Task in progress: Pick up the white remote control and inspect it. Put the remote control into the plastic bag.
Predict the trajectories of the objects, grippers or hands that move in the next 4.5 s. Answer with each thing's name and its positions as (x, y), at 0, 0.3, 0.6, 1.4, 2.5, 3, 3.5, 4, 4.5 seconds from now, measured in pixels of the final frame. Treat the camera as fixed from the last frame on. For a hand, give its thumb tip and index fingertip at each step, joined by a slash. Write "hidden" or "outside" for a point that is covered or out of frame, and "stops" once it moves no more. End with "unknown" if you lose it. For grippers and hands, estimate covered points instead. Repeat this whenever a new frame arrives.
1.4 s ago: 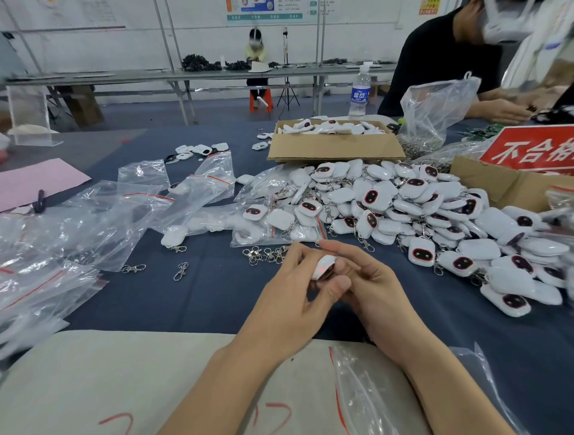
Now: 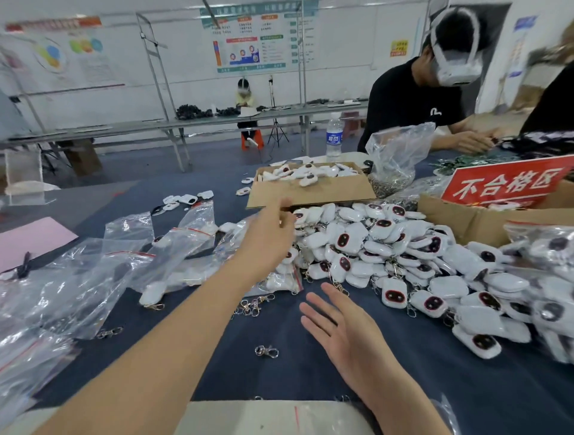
white remote control keychain: (308, 180) (291, 192) stops
white remote control keychain: (289, 255) (289, 255) (289, 255) (293, 250) (280, 300) (288, 307) (290, 307) stops
left hand: (289, 214)/(291, 200) (293, 286)/(279, 258) (291, 267)/(279, 256) (295, 265)/(295, 248) (274, 297)/(284, 286) (284, 299)/(297, 290) (285, 300)/(297, 286) (293, 307)/(295, 284) (296, 313)/(298, 289)
right hand: (325, 289)/(318, 286) (324, 289)/(321, 285) (326, 288)/(321, 285) (330, 282)/(322, 279) (288, 306)/(289, 297) (292, 305)/(290, 297) (295, 299)/(288, 294) (298, 299)/(290, 294) (299, 301)/(293, 297)

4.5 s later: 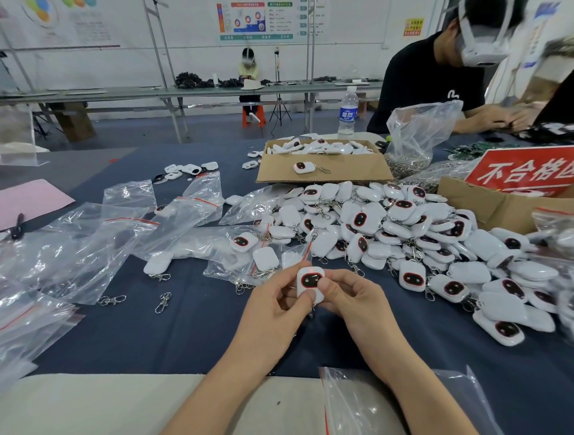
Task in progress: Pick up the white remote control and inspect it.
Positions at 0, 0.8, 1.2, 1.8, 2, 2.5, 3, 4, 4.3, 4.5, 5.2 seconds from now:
left hand: (314, 291)/(317, 266) (308, 285)/(314, 278) (308, 285)/(308, 262) (293, 274)/(298, 261) (295, 270)/(309, 269) (310, 281)/(327, 275) (306, 277)/(322, 269) (308, 279)/(325, 282) (313, 281)/(332, 277) (308, 278)/(320, 270) (301, 284)/(313, 286)
right hand: (317, 279)/(311, 274) (323, 283)/(320, 280) (319, 282)/(313, 259) (315, 282)/(309, 266) (312, 289)/(307, 270) (318, 284)/(320, 285) (325, 277)/(316, 273) (326, 281)/(321, 283) (326, 279)/(322, 284) (332, 274)/(322, 273) (326, 278)/(319, 274)

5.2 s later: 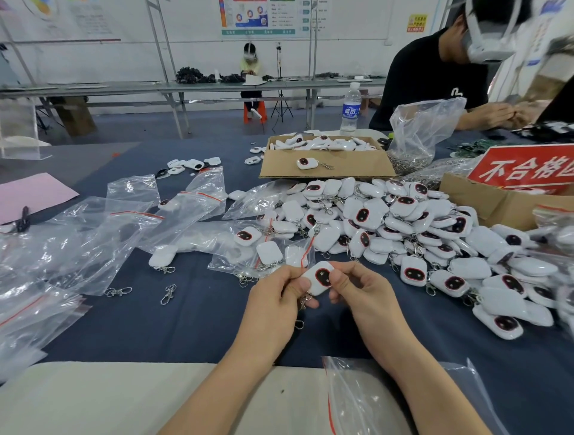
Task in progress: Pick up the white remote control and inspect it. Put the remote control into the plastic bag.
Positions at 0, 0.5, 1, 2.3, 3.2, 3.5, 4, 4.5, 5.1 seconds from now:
white remote control keychain: (318, 278) (316, 274) (314, 276) (313, 274) (316, 272) (316, 271) (316, 265) (295, 375) (356, 402)
clear plastic zip bag: (406, 398) (406, 398) (406, 398) (406, 398) (406, 398) (406, 398) (406, 398) (399, 411) (395, 400)
left hand: (304, 277)/(316, 279) (302, 275)/(315, 270) (308, 275)/(312, 259) (300, 259)/(313, 268) (312, 275)/(322, 288) (310, 274)/(322, 286) (303, 282)/(312, 271) (285, 392)/(275, 424) (326, 413)/outside
right hand: (328, 271)/(322, 268) (327, 270)/(321, 266) (318, 286)/(318, 258) (321, 272)/(315, 265) (327, 267)/(314, 260) (329, 267)/(317, 260) (327, 269)/(313, 253) (370, 361)/(323, 402) (361, 363)/(334, 398)

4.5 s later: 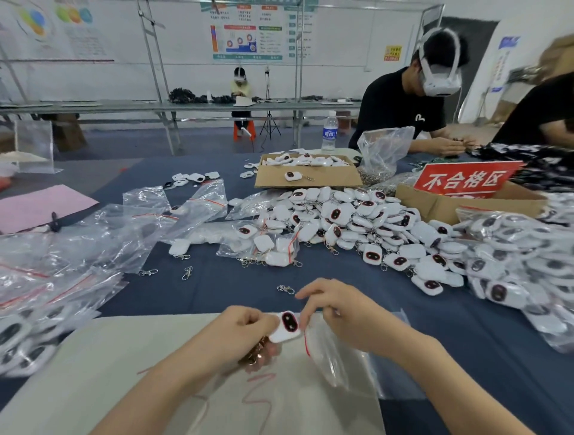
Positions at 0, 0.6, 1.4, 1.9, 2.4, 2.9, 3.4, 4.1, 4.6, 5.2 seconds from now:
white remote control keychain: (284, 326) (327, 337) (341, 366) stops
white remote control keychain: (333, 235) (333, 235) (333, 235) (332, 233) (307, 248) (291, 261) (292, 259) (292, 258) (290, 260) (291, 266)
clear plastic zip bag: (361, 353) (355, 341) (338, 350) stops
left hand: (278, 320)/(272, 336) (303, 324)/(312, 338) (273, 343)/(302, 339) (251, 256)/(253, 242) (270, 254)/(281, 247) (286, 258)/(294, 257) (288, 256)/(298, 254) (297, 265)/(301, 250) (287, 263)/(296, 257) (287, 270)/(291, 258)
right hand: (333, 303)/(303, 328) (327, 301)/(308, 312) (308, 296)/(285, 301) (326, 232)/(334, 223) (303, 249)/(300, 237) (294, 258)/(290, 244) (297, 254)/(293, 250) (299, 253)/(294, 249) (299, 257)/(295, 254) (297, 263)/(293, 255)

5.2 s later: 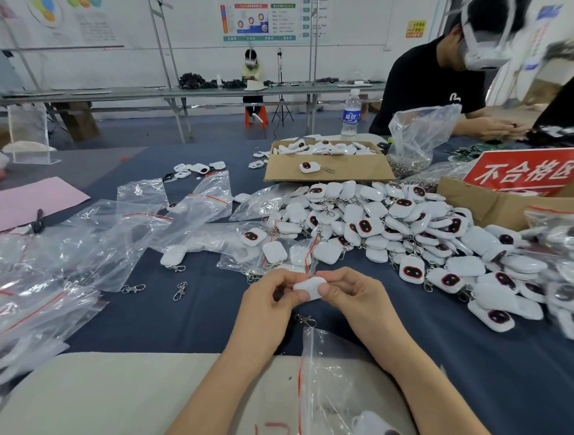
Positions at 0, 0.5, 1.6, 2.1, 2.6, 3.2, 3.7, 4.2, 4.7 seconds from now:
white remote control keychain: (309, 288) (304, 280) (310, 274) (311, 278) (313, 278) (291, 274) (306, 363) (377, 385) (366, 384)
clear plastic zip bag: (366, 388) (366, 388) (366, 388) (366, 388) (366, 388) (366, 388) (379, 405) (376, 396) (354, 388)
left hand: (305, 293)/(310, 279) (291, 277)/(300, 270) (301, 279)/(320, 265) (301, 283)/(311, 263) (306, 286)/(316, 269) (269, 272)/(286, 264) (296, 358)/(299, 350) (354, 373)/(337, 409) (244, 270)/(267, 306)
right hand: (317, 285)/(313, 276) (313, 283)/(308, 263) (325, 277)/(319, 267) (322, 287)/(319, 273) (329, 273)/(320, 269) (326, 265)/(311, 268) (317, 324)/(304, 322) (309, 314)/(293, 305) (332, 278)/(321, 268)

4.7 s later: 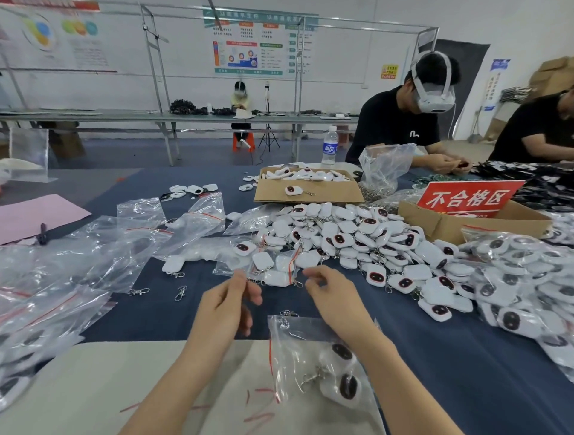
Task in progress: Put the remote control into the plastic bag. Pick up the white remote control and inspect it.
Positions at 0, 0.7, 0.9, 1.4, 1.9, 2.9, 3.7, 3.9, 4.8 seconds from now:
white remote control keychain: (308, 259) (310, 260) (296, 271) (294, 283) stops
left hand: (240, 269)/(257, 297) (260, 273)/(277, 287) (281, 272)/(287, 270) (289, 283)/(292, 273) (290, 284)/(295, 280) (289, 283)/(295, 278) (294, 293)/(296, 281) (291, 285)/(291, 277) (291, 288)/(292, 272)
right hand: (309, 279)/(301, 271) (323, 266)/(320, 270) (305, 270)/(293, 283) (306, 272)/(295, 269) (297, 285)/(292, 266) (297, 282)/(292, 271) (296, 283)/(291, 276) (299, 282)/(293, 272) (297, 287)/(292, 269)

